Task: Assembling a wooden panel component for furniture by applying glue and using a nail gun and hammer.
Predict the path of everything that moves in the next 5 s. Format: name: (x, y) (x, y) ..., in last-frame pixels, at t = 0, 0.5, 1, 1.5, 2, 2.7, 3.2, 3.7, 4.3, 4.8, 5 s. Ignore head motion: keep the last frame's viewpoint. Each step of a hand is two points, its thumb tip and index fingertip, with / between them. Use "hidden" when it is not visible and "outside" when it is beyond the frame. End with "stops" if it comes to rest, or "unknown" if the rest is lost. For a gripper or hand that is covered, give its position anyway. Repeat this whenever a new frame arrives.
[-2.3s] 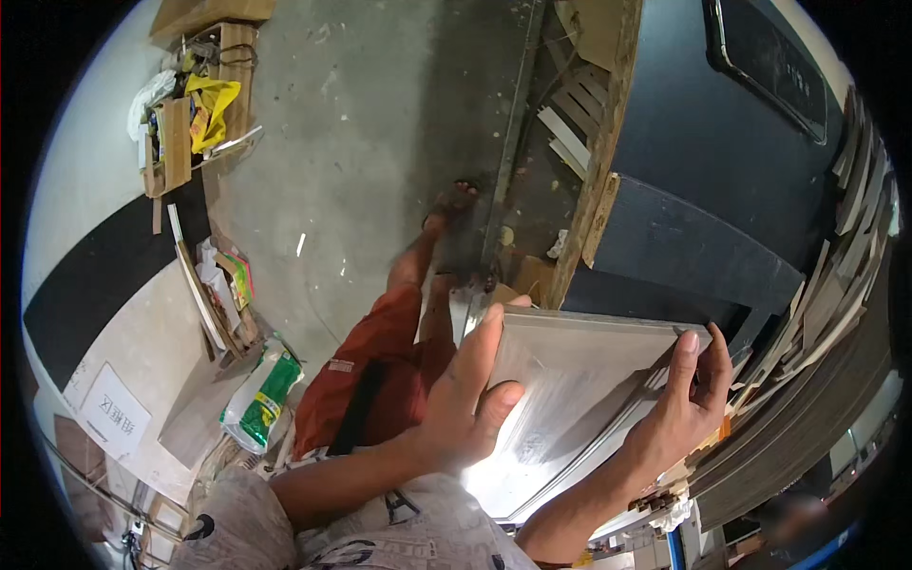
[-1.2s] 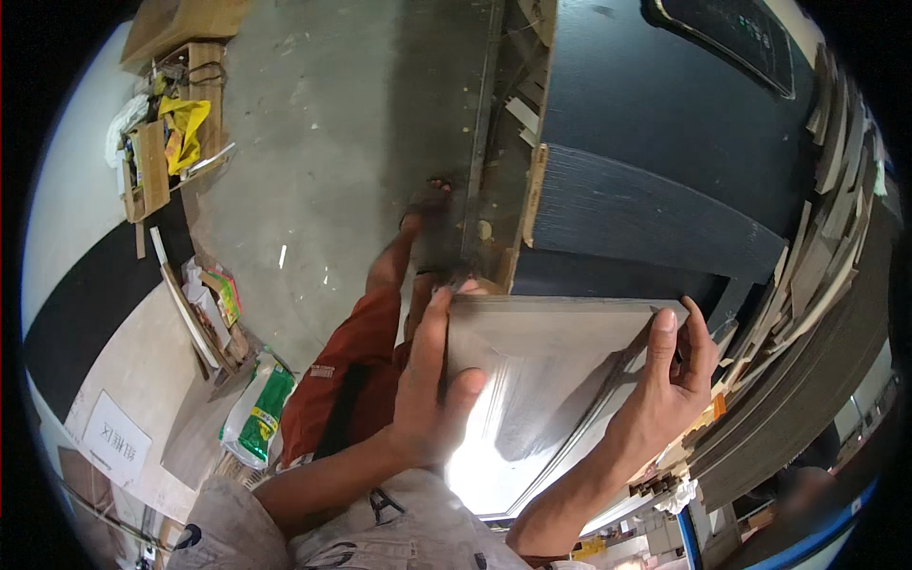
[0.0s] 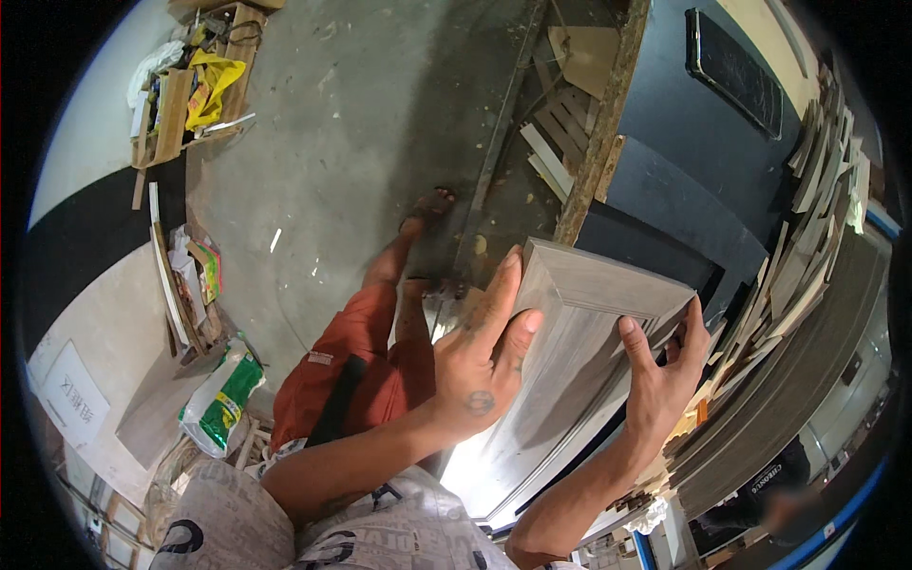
grey wooden cabinet door panel: (549, 392) (543, 395) (540, 399) (545, 390) (560, 454) (472, 364) (494, 423) (491, 415) (493, 420) (492, 429) (486, 420)
left hand: (536, 319)/(516, 257) (533, 320)/(513, 257) (533, 314)/(514, 246) (540, 318)/(522, 238) (532, 316)/(535, 242) (538, 237)/(529, 189) (524, 169)/(507, 129) (519, 166)/(525, 94) (514, 204)/(514, 121) (525, 223)/(516, 164) (524, 175)/(516, 116)
right hand: (616, 320)/(689, 299) (588, 322)/(591, 252) (588, 314)/(587, 256) (592, 314)/(589, 255) (586, 314)/(611, 259) (449, 523)/(449, 525) (451, 494)/(453, 501) (434, 497)/(430, 501) (432, 496)/(425, 503) (427, 498)/(423, 502) (414, 498)/(416, 503)

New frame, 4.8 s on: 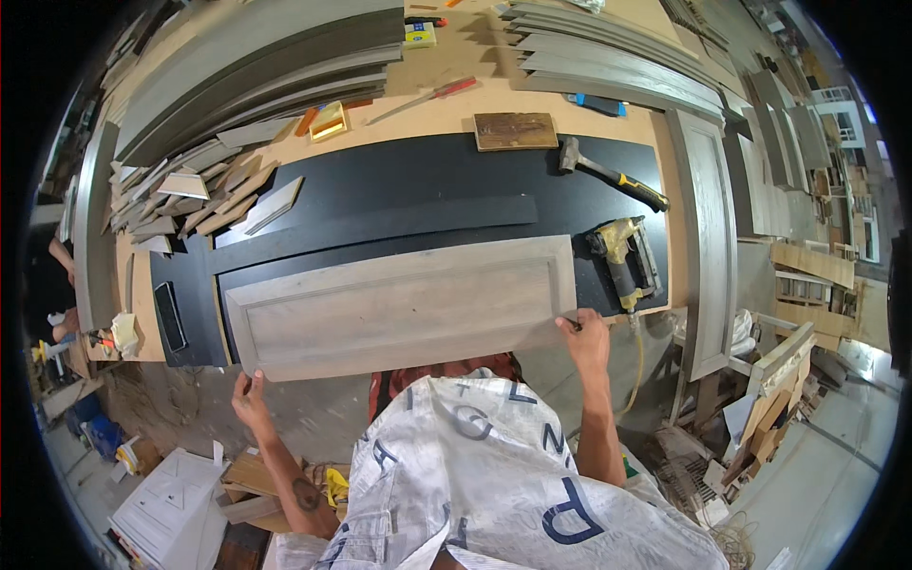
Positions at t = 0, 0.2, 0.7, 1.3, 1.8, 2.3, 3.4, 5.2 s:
grey wooden cabinet door panel: (402, 311) (404, 312) (403, 310) (402, 310) (389, 318) (377, 317) (373, 319) (266, 280)
left hand: (259, 372)/(253, 374) (253, 372)/(246, 374) (256, 371)/(246, 370) (257, 368)/(252, 369) (262, 368)/(258, 372) (259, 343)/(239, 339) (258, 344)/(247, 342) (255, 325)/(240, 313)
right hand: (558, 322)/(579, 319) (558, 338)/(576, 329) (563, 316)/(579, 311) (550, 255)/(573, 248) (560, 251)/(584, 246) (570, 266)/(585, 255) (570, 260)/(593, 241) (267, 312)/(250, 286)

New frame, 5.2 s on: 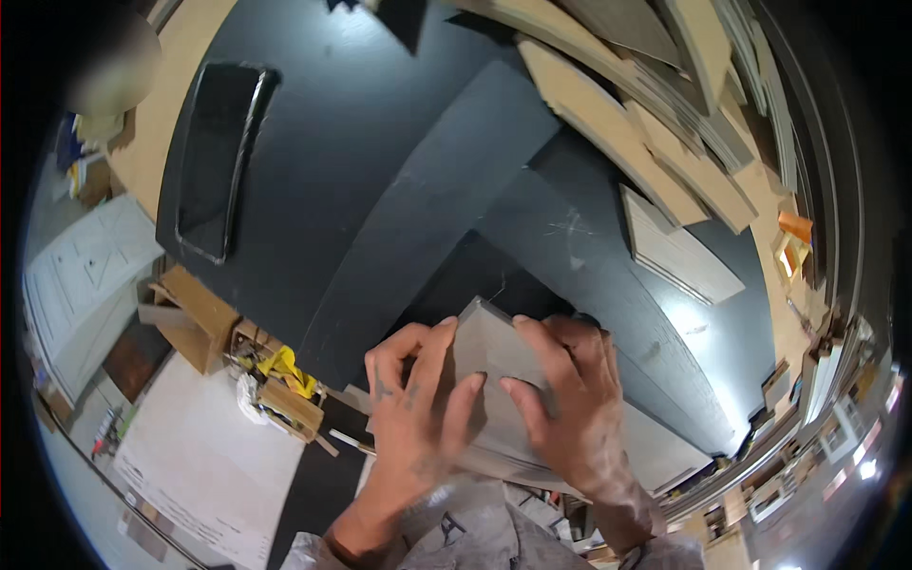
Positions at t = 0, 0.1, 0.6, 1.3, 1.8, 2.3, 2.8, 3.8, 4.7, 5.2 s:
grey wooden cabinet door panel: (627, 435) (640, 432) (639, 427) (640, 439) (637, 444) (535, 450) (525, 460) (530, 465) (534, 463) (546, 451)
right hand: (519, 383)/(533, 321) (518, 385)/(528, 325) (516, 386)/(524, 325) (516, 385)/(526, 324) (513, 385)/(522, 324) (520, 380)/(530, 323) (517, 356)/(536, 293) (525, 342)/(546, 283) (531, 346)/(567, 293) (593, 388)/(626, 347)

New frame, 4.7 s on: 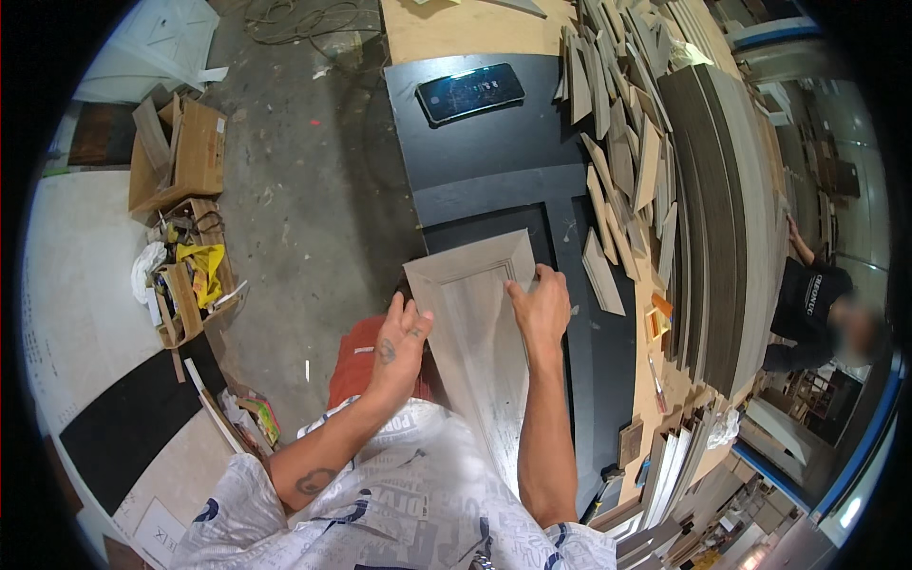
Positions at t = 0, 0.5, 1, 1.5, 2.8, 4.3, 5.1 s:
grey wooden cabinet door panel: (482, 363) (485, 367) (502, 401) (509, 430) (509, 426) (510, 428) (498, 377)
left hand: (428, 316)/(399, 298) (445, 370)/(420, 347) (480, 458)/(450, 429) (492, 494)/(483, 503) (496, 503)/(499, 501) (446, 459)/(439, 432) (484, 256)/(486, 205)
right hand: (512, 285)/(541, 269) (524, 342)/(550, 326) (543, 441)/(563, 430) (551, 473)/(566, 462) (553, 476)/(567, 467) (531, 492)/(540, 482) (530, 488)/(542, 495)

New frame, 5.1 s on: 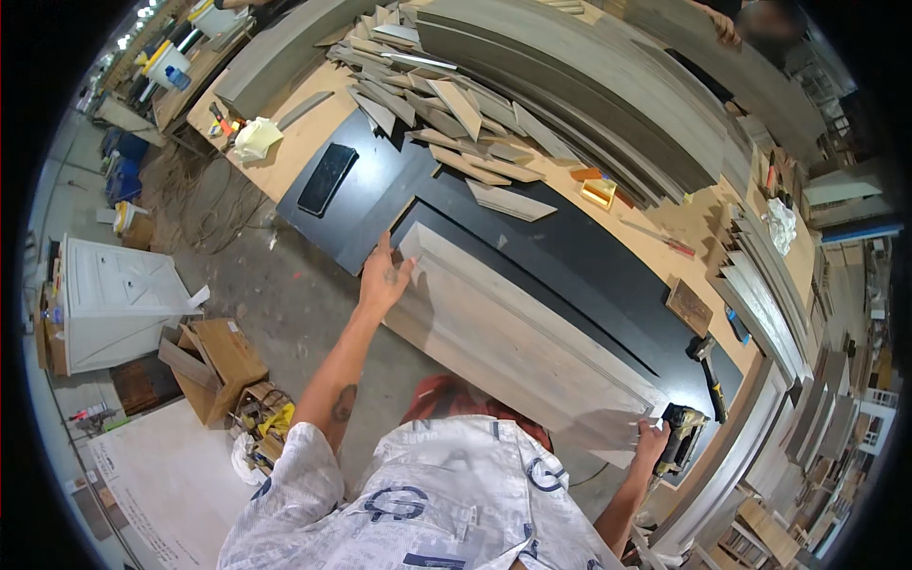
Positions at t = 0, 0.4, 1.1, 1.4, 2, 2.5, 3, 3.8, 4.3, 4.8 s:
grey wooden cabinet door panel: (506, 339) (504, 341) (521, 357) (523, 354) (483, 323) (448, 279) (453, 260) (461, 255) stops
yellow pneumatic nail gun: (683, 436) (683, 436) (681, 422) (680, 428) (657, 320) (530, 217) (548, 213) (474, 197) (462, 197) (463, 199)
left hand: (412, 263)/(388, 232) (399, 260)/(377, 245) (360, 319)/(355, 309) (398, 309)/(391, 299) (435, 243)/(410, 230) (438, 250)/(414, 234) (435, 253)/(414, 236) stops
right hand: (642, 421)/(663, 421) (649, 424)/(666, 423) (671, 424)/(694, 425) (668, 440)/(696, 431) (663, 333)/(675, 325) (526, 231)/(546, 223) (547, 225)/(570, 194) (473, 210)/(497, 177) (465, 216)/(485, 170) (471, 216)/(487, 171)

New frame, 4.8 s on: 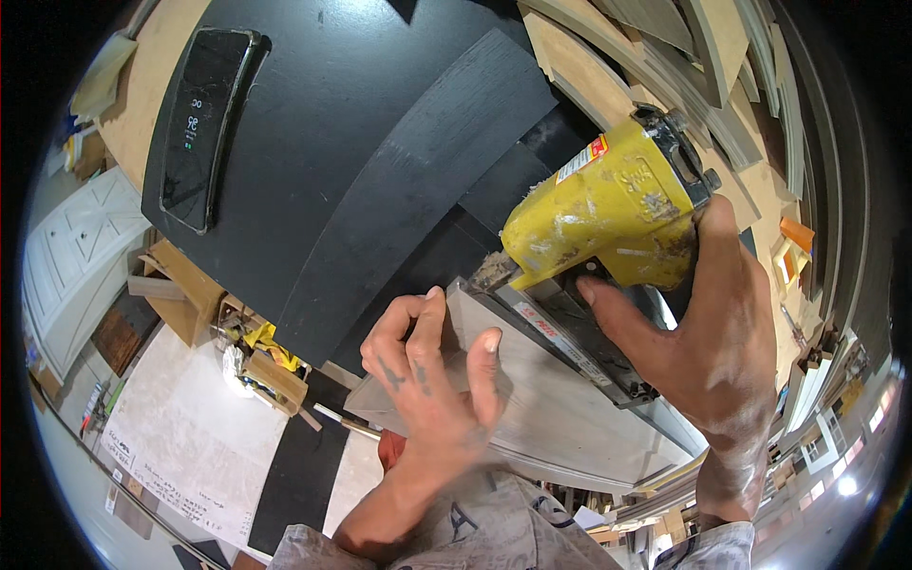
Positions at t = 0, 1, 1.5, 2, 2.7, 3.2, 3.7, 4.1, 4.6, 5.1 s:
grey wooden cabinet door panel: (559, 420) (555, 420) (553, 440) (556, 442) (565, 425) (550, 436) (513, 423) (486, 415) (464, 413) (446, 425)
yellow pneumatic nail gun: (601, 239) (603, 237) (673, 285) (652, 514) (397, 500) (326, 448) (381, 408) (400, 405) (395, 416) (390, 421)
left hand: (492, 337)/(435, 292) (492, 332)/(441, 292) (491, 327)/(443, 287) (465, 321)/(469, 271) (464, 289)/(491, 227) (465, 320)/(523, 238) (359, 353)/(415, 380) (360, 354)/(414, 385) (363, 356)/(406, 387) (366, 364)/(399, 406)
right hand: (605, 291)/(690, 189) (607, 286)/(686, 186) (665, 317)/(734, 271) (627, 534)/(653, 519) (370, 494)/(402, 494) (304, 436)/(350, 452) (352, 389)/(399, 403) (367, 381)/(421, 390) (372, 396)/(419, 399) (375, 404)/(409, 399)

